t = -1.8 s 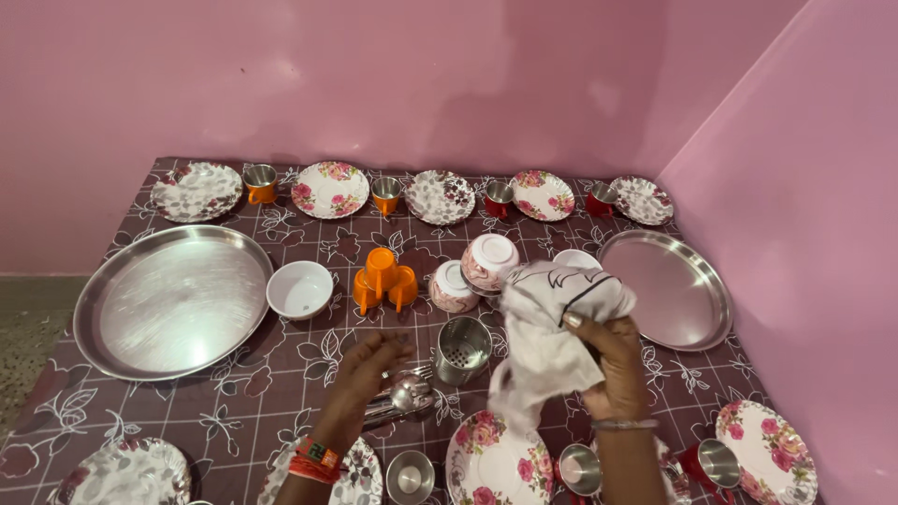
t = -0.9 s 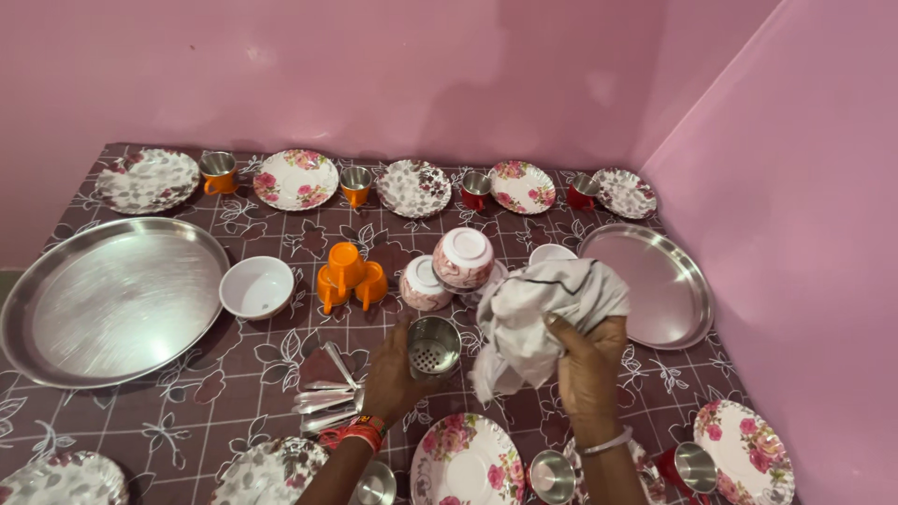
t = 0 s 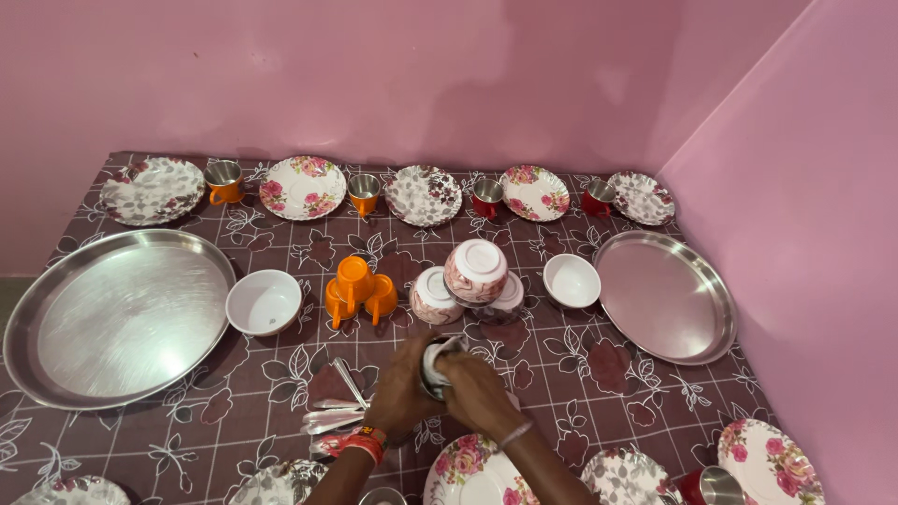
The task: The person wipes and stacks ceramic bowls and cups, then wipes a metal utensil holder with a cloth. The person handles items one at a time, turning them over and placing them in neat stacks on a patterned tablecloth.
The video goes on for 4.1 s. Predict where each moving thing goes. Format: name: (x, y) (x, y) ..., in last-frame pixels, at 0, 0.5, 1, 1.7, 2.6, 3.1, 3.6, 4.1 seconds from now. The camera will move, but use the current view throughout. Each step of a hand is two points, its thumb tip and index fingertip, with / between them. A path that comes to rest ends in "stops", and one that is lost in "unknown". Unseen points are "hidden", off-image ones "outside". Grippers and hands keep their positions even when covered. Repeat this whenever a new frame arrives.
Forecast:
perforated steel utensil holder: (436, 369) (468, 377) (459, 373) (455, 365) (458, 360) (461, 361) (437, 366) (443, 367)
white cloth: (436, 366) (480, 440) (481, 438) (474, 414) (463, 404) (471, 407) (470, 343) hidden
left hand: (455, 407)/(441, 331) (469, 421)/(472, 344) (462, 420)/(465, 340) (457, 415)/(457, 333) (449, 406)/(461, 324) (458, 407)/(455, 330) (431, 413)/(428, 330) (439, 410)/(450, 331)
right hand: (453, 388)/(439, 373) (431, 400)/(423, 373) (439, 393)/(432, 369) (449, 383)/(436, 373) (475, 408)/(455, 381) (458, 405)/(446, 359) (494, 370)/(479, 334) (440, 376)/(434, 370)

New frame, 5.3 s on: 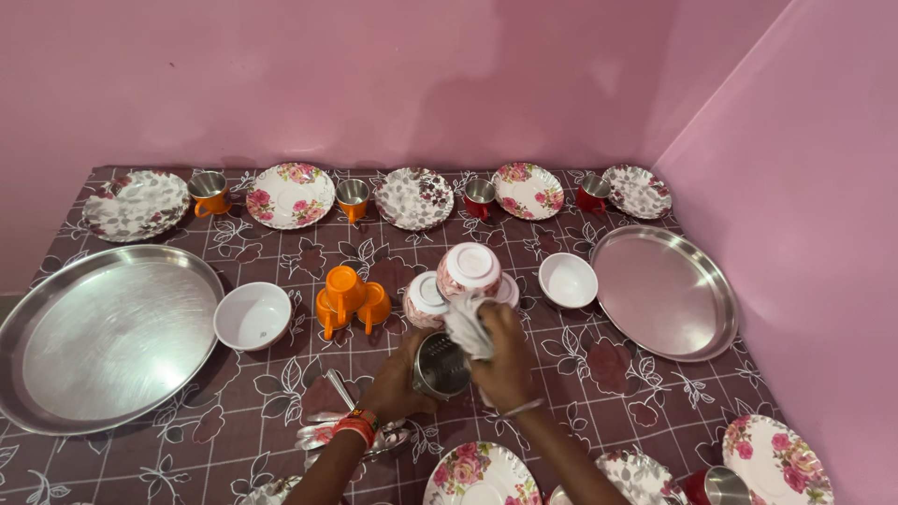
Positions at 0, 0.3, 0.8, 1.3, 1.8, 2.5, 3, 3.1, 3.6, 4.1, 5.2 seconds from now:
perforated steel utensil holder: (441, 366) (441, 372) (446, 366) (450, 370) (452, 379) (432, 368) (438, 364) (437, 362) (423, 370) (466, 393) (445, 358)
white cloth: (469, 324) (452, 341) (475, 367) (455, 395) (478, 436) (465, 386) (510, 391) (508, 389) (435, 376) (512, 403) (502, 424)
left hand: (434, 411)/(434, 333) (438, 415)/(438, 336) (439, 414)/(441, 334) (440, 415)/(452, 336) (451, 420)/(458, 347) (440, 408)/(431, 332) (442, 403)/(435, 364) (439, 398)/(436, 383) (417, 354)/(434, 357) (438, 349)/(453, 369) (392, 301)/(406, 324)
right hand: (472, 354)/(477, 314) (473, 377)/(457, 335) (479, 381)/(474, 347) (473, 407)/(446, 393) (440, 398)/(435, 392) (466, 374)/(441, 347) (523, 358)/(519, 343) (524, 355)/(518, 341) (429, 438)/(443, 370) (488, 392)/(471, 355) (484, 368)/(458, 343)

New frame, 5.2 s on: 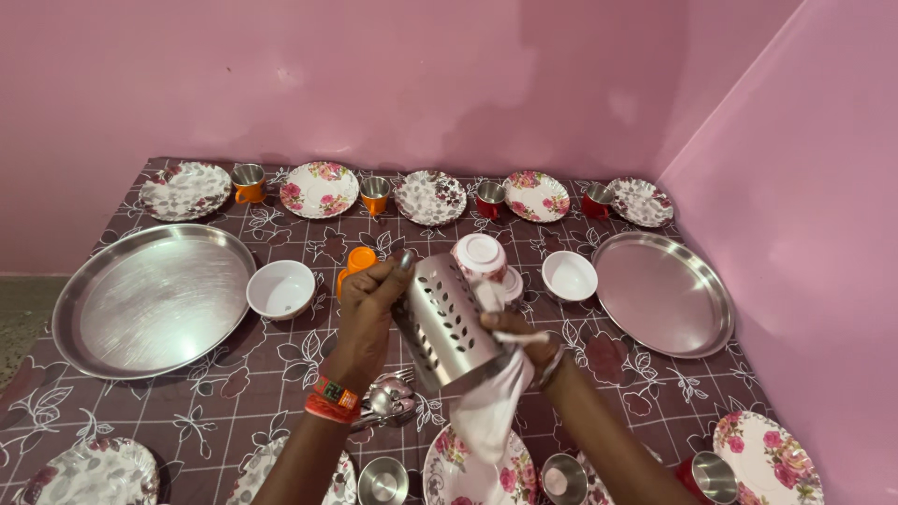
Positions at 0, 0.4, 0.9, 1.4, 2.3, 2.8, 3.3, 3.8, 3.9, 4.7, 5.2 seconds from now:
perforated steel utensil holder: (449, 323) (422, 302) (436, 330) (414, 333) (419, 333) (375, 321) (404, 326) (385, 329) (391, 328) (403, 339) (408, 344)
white cloth: (498, 389) (433, 299) (483, 346) (445, 323) (474, 363) (390, 313) (440, 406) (411, 324) (427, 323) (416, 329) (427, 300)
left hand: (405, 264)/(416, 286) (414, 276)/(421, 288) (411, 291)/(414, 310) (399, 286)/(401, 306) (380, 278)/(392, 295) (367, 284)/(375, 301) (356, 263)/(372, 270) (381, 287)/(393, 284) (376, 285)/(390, 280) (390, 296)/(401, 306) (390, 297)/(402, 298)
right hand: (484, 334)/(462, 319) (429, 359)/(455, 269) (455, 333)/(451, 289) (412, 356)/(430, 297) (435, 327)/(435, 304) (369, 376)/(416, 267) (437, 317)/(417, 311) (380, 344)/(438, 266) (395, 328)/(439, 278) (397, 353)/(405, 335) (413, 311)/(429, 270)

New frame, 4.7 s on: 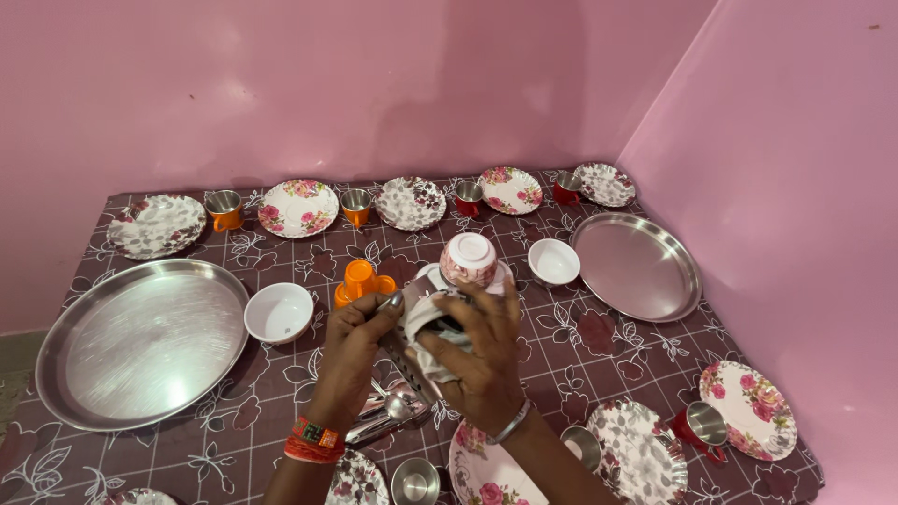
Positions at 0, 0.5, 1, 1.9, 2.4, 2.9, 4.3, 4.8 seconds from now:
perforated steel utensil holder: (415, 344) (420, 348) (404, 334) (416, 338) (435, 335) (398, 318) (413, 340) (377, 323)
white cloth: (432, 331) (433, 303) (404, 331) (419, 331) (482, 372) (428, 339) (432, 298) (437, 358)
left hand: (397, 304)/(408, 312) (397, 305)/(408, 304) (384, 303)/(396, 312) (399, 304)/(408, 319) (399, 306)/(403, 330) (379, 297)/(384, 298) (370, 298)/(402, 306) (325, 290)/(372, 288)
right hand: (417, 356)/(422, 338) (421, 315)/(430, 274) (403, 387)/(407, 283) (418, 387)/(418, 279) (444, 365)/(438, 272) (402, 370)/(440, 268) (434, 312)/(410, 273) (436, 368)/(416, 324)

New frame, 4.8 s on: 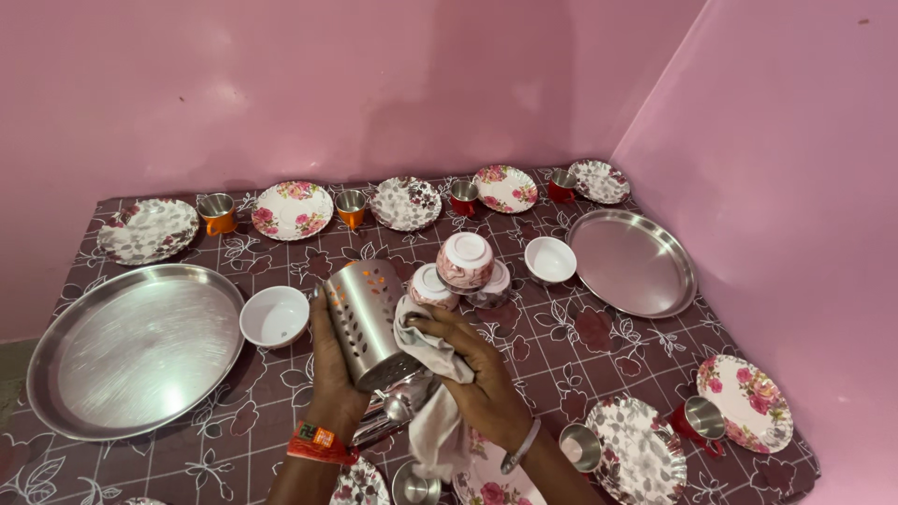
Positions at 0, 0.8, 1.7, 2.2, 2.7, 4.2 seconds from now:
perforated steel utensil holder: (370, 325) (388, 322) (408, 343) (387, 322) (399, 319) (420, 317)
white cloth: (432, 359) (427, 324) (442, 327) (428, 377) (441, 321) (454, 295)
left hand: (317, 293)/(365, 290) (355, 294)/(371, 282) (380, 315)/(398, 304) (343, 314)/(383, 298) (357, 299)/(383, 287) (373, 304)/(399, 296)
right hand: (431, 370)/(410, 326) (396, 278)/(384, 232) (421, 291)/(407, 259) (451, 373)/(403, 336) (450, 313)/(413, 268) (455, 295)/(433, 260)

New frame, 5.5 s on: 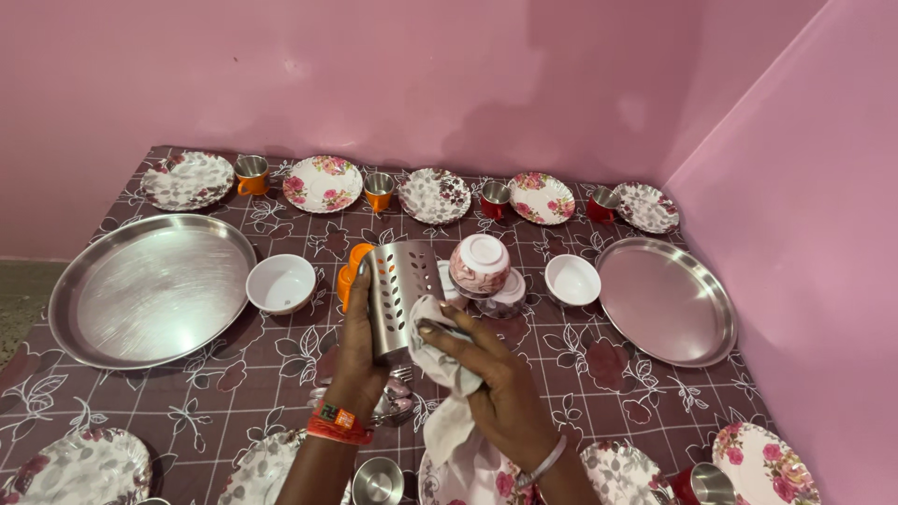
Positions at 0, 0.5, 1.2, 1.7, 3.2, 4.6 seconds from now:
perforated steel utensil holder: (404, 299) (408, 307) (435, 324) (413, 296) (392, 289) (384, 299)
white cloth: (442, 359) (455, 334) (471, 306) (439, 353) (454, 331) (413, 356)
left hand: (360, 275)/(395, 271) (366, 284)/(404, 282) (395, 301)/(418, 302) (372, 273)/(412, 269) (339, 269)/(375, 261) (346, 274)/(381, 279)
right hand: (474, 375)/(428, 332) (473, 345)/(436, 298) (473, 310)/(464, 270) (456, 357)/(425, 320) (450, 342)/(448, 292) (432, 369)/(397, 332)

